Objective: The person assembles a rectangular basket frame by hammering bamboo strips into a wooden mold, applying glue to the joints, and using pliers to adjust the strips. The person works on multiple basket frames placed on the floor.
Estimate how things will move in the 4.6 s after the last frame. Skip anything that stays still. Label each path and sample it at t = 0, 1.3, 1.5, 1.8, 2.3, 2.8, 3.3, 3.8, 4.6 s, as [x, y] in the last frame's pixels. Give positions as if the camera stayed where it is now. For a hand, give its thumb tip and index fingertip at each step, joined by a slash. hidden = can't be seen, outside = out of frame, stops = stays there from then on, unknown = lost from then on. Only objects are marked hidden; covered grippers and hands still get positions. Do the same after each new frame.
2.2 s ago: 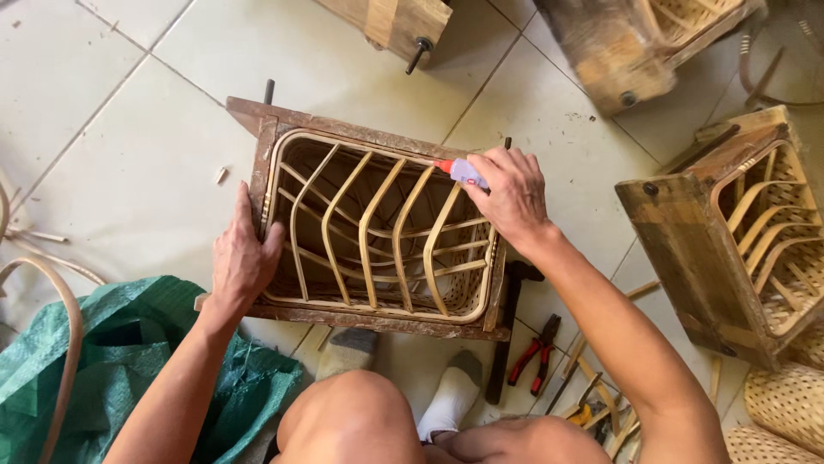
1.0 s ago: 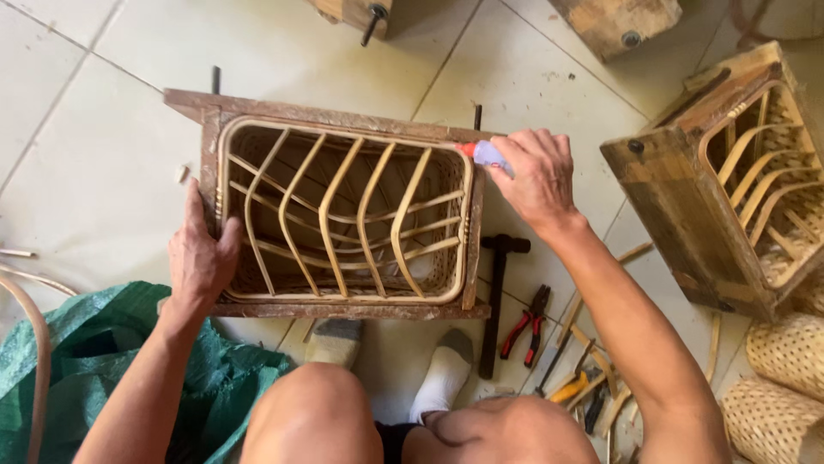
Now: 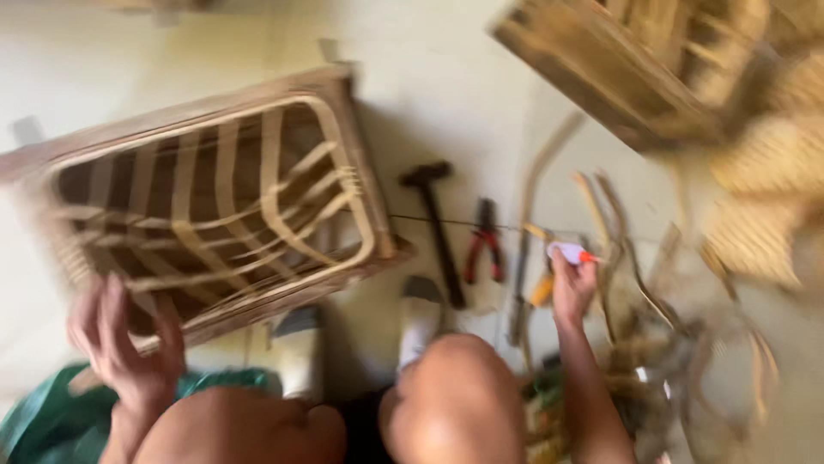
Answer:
dark wooden mold with five-rib basket: [212, 213] [187, 222] [130, 229] outside outside outside outside stops
light wooden mold with four-rib woven basket: [650, 58] [650, 58] [650, 58] [650, 58] [650, 58] [650, 58] [650, 58] [610, 25] [451, 168]
small glue bottle with red cap: [570, 254] [568, 217] stops
dark ball-peen hammer: [435, 222] [435, 222] [435, 222] [435, 222] [410, 214] [452, 267] [461, 297] [461, 297] hidden
left hand: [165, 309]/[121, 287] [278, 301]/[262, 277] [220, 324]/[204, 292] [99, 333]/[63, 305] [154, 256]/[121, 231] [172, 236]/[154, 229] [157, 224]/[150, 215] [146, 226]/[135, 221] [361, 240]/[376, 178]
right hand: [556, 251]/[565, 246] [389, 257]/[384, 215] [347, 266]/[336, 233] [181, 307]/[164, 270] [402, 261]/[425, 236] [450, 317]/[465, 310] [498, 145]/[518, 127] outside/[524, 38] [392, 270]/[409, 247]

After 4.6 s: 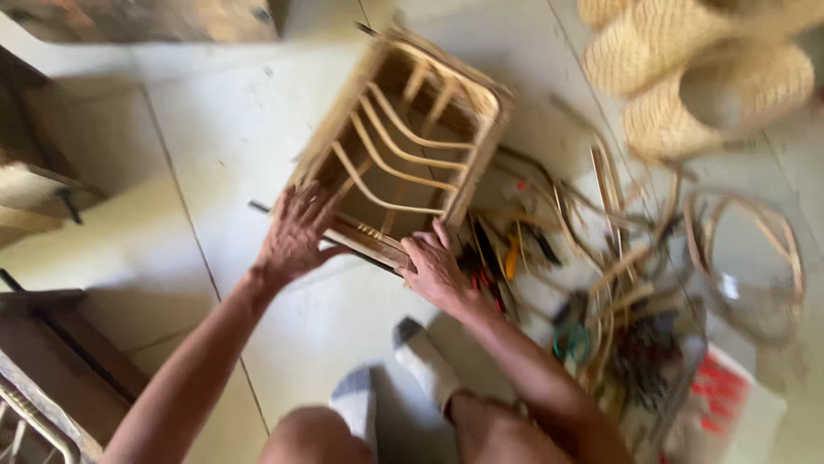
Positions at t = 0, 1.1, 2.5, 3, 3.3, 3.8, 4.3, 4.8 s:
light wooden mold with four-rib woven basket: [397, 152] [330, 238] [317, 193] [295, 208] [263, 214] [256, 219] [287, 240] [307, 249]
dark ball-peen hammer: hidden [529, 302] [416, 95] [337, 93] [292, 87] [232, 183] [286, 321] [384, 345]
left hand: [350, 253]/[334, 193] [346, 345]/[353, 317] [283, 277]/[275, 258] [276, 266]/[271, 252] [269, 265]/[262, 251] [274, 293]/[271, 278] [264, 348]/[287, 324] [294, 348]/[292, 325]
right hand: [398, 269]/[402, 241] [525, 340]/[523, 336] [425, 117]/[429, 127] [353, 113]/[365, 126] [308, 112]/[315, 120] [255, 192]/[258, 189] [322, 325]/[312, 309] [419, 355]/[405, 330]

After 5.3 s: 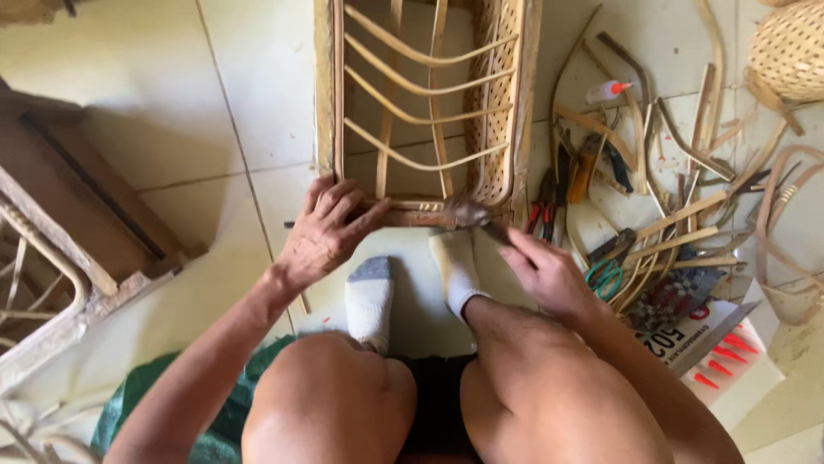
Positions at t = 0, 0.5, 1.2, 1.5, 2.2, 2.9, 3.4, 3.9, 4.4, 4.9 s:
light wooden mold with four-rib woven basket: [425, 90] [415, 87] [418, 80] [418, 64] [412, 72] [424, 64] [427, 70] [405, 89] [403, 97] [393, 79]
dark ball-peen hammer: [482, 222] [540, 211] [546, 198] [534, 156] outside outside [398, 189] [510, 288] [508, 279] [509, 269]
left hand: [365, 224]/[387, 196] [348, 219]/[389, 196] [352, 215]/[386, 194] [356, 206]/[368, 178] [329, 119]/[314, 94] [338, 168]/[328, 148] [338, 198]/[319, 166] [377, 226]/[374, 191] [353, 240]/[391, 215] [376, 237]/[379, 204]
right hand: [510, 252]/[510, 226] [544, 247]/[549, 227] [549, 235]/[548, 214] [544, 196]/[539, 182] outside [383, 18]/[381, 30] [444, 214]/[444, 190] [517, 347]/[524, 339] [520, 319]/[524, 309] [572, 100]/[611, 83]

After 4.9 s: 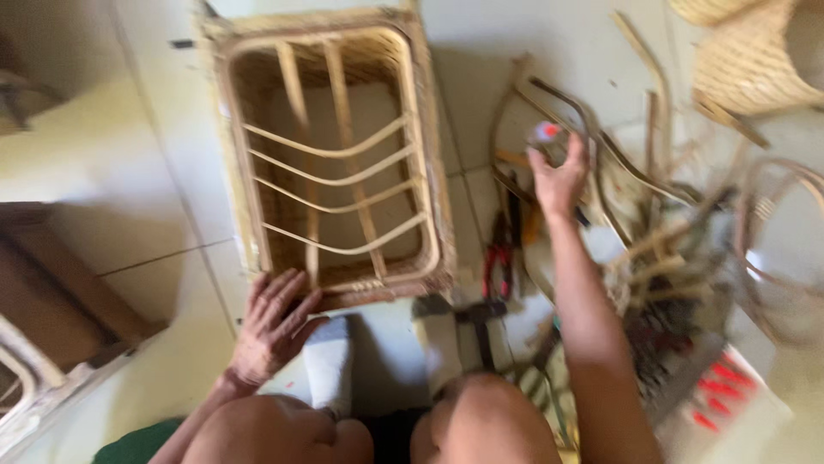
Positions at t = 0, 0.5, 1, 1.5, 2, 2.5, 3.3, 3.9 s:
light wooden mold with four-rib woven basket: [330, 161] [351, 159] [328, 145] [323, 163] [318, 162] [348, 160] [351, 165] [337, 155]
small glue bottle with red cap: [546, 133] [557, 102] outside [484, 103] [475, 106] [475, 106] [475, 106] hidden
red-handled pliers: [498, 258] [498, 258] [498, 258] [498, 258] [498, 258] [504, 256] [531, 206] [296, 78]
left hand: [319, 316]/[316, 287] [236, 131]/[225, 114] [226, 89]/[216, 76] [222, 107]/[228, 105] [219, 106]/[224, 109] [205, 100]/[236, 108] [252, 99]/[243, 82] [246, 82]/[241, 63]
right hand: [534, 152]/[572, 135] [550, 103]/[570, 91] [396, 14]/outside [476, 114]/[484, 103] [470, 273]/[504, 260] [506, 276]/[536, 263] [515, 231]/[511, 221] [301, 106]/[303, 93]

